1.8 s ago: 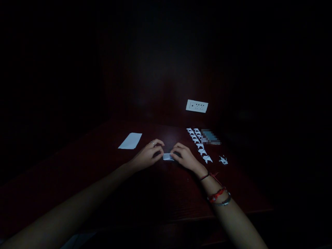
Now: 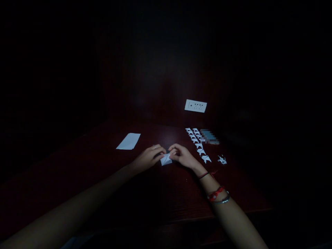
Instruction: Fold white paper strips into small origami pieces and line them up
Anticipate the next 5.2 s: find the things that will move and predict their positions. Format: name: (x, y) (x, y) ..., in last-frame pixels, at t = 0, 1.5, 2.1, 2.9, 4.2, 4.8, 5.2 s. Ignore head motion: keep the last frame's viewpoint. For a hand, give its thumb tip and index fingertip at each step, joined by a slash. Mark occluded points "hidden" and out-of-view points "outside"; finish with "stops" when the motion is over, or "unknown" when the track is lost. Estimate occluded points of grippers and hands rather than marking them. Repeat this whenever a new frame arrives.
left hand: (164, 155)/(166, 156) (164, 165)/(163, 163) (162, 160)/(165, 157) (157, 158)/(165, 157) (163, 161)/(161, 156) (163, 159)/(161, 154) (162, 155)/(160, 154)
right hand: (170, 158)/(170, 151) (176, 163)/(173, 163) (172, 162)/(170, 161) (178, 157)/(173, 149) (173, 158)/(176, 145) (171, 156)/(171, 141) (175, 153)/(178, 136)

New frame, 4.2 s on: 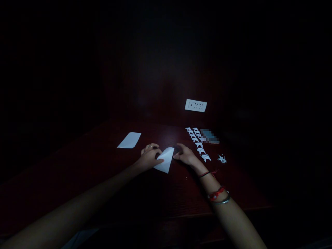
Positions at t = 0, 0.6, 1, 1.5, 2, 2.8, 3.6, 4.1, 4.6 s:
left hand: (164, 160)/(162, 155) (164, 159)/(162, 153) (163, 154)/(161, 154) (163, 157)/(162, 155) (164, 157)/(164, 157) (163, 158)/(169, 147) (164, 158)/(169, 148) (164, 156)/(169, 147) (162, 153)/(165, 145)
right hand: (174, 158)/(176, 145) (172, 156)/(172, 141) (176, 153)/(179, 136) (172, 157)/(172, 138) (171, 156)/(174, 140) (173, 156)/(169, 150) (173, 157)/(170, 155) stops

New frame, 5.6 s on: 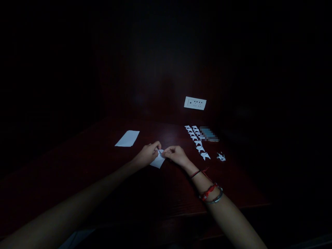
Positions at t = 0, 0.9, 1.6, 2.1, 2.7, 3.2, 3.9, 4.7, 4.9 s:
white paper strip: (159, 158) (161, 152) (163, 147) (161, 144) (162, 144) (161, 143) (161, 143) stops
left hand: (157, 153)/(161, 151) (163, 151)/(163, 147) (162, 149)/(164, 145) (162, 148)/(164, 144) (162, 147)/(162, 143) (162, 148)/(162, 144) stops
right hand: (164, 154)/(164, 154) (167, 149)/(165, 147) (168, 146)/(166, 146) (167, 145)/(166, 145) (169, 146)/(166, 141) (167, 145)/(164, 144) (168, 144)/(166, 145) (167, 148)/(164, 146) (167, 149)/(164, 147)

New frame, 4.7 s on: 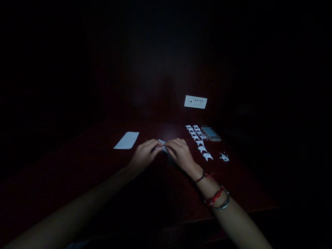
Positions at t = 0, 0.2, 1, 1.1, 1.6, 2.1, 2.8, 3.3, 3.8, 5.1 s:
white paper strip: (163, 145) (163, 146) (166, 147) (166, 147) (166, 147) (166, 148) (163, 151) (164, 154) (163, 147) (164, 148)
right hand: (168, 149)/(164, 147) (168, 150)/(164, 148) (168, 150)/(169, 139) (168, 150)/(169, 140) (169, 148)/(168, 148) (169, 146)/(168, 142) (168, 147)/(166, 147) (169, 146)/(167, 148) (171, 146)/(170, 147) (169, 149)/(167, 150)

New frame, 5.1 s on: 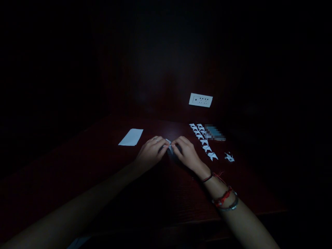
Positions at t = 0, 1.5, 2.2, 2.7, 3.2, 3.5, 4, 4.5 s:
white paper strip: (169, 145) (169, 145) (168, 146) (168, 148) (171, 150) (169, 152) (170, 155) (170, 156)

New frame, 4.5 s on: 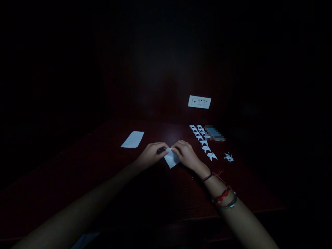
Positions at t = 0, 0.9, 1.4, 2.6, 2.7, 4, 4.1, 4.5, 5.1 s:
left hand: (169, 151)/(170, 150) (167, 150)/(167, 152) (167, 149)/(165, 153) (168, 160)/(170, 160) (167, 159)/(170, 159) (169, 162)/(167, 154) stops
right hand: (173, 149)/(172, 151) (173, 148)/(172, 148) (175, 148)/(172, 146) (176, 156)/(175, 151) (176, 158)/(174, 153) (177, 153)/(179, 144) (177, 153)/(179, 144) (177, 154)/(177, 145) (179, 154)/(180, 144)

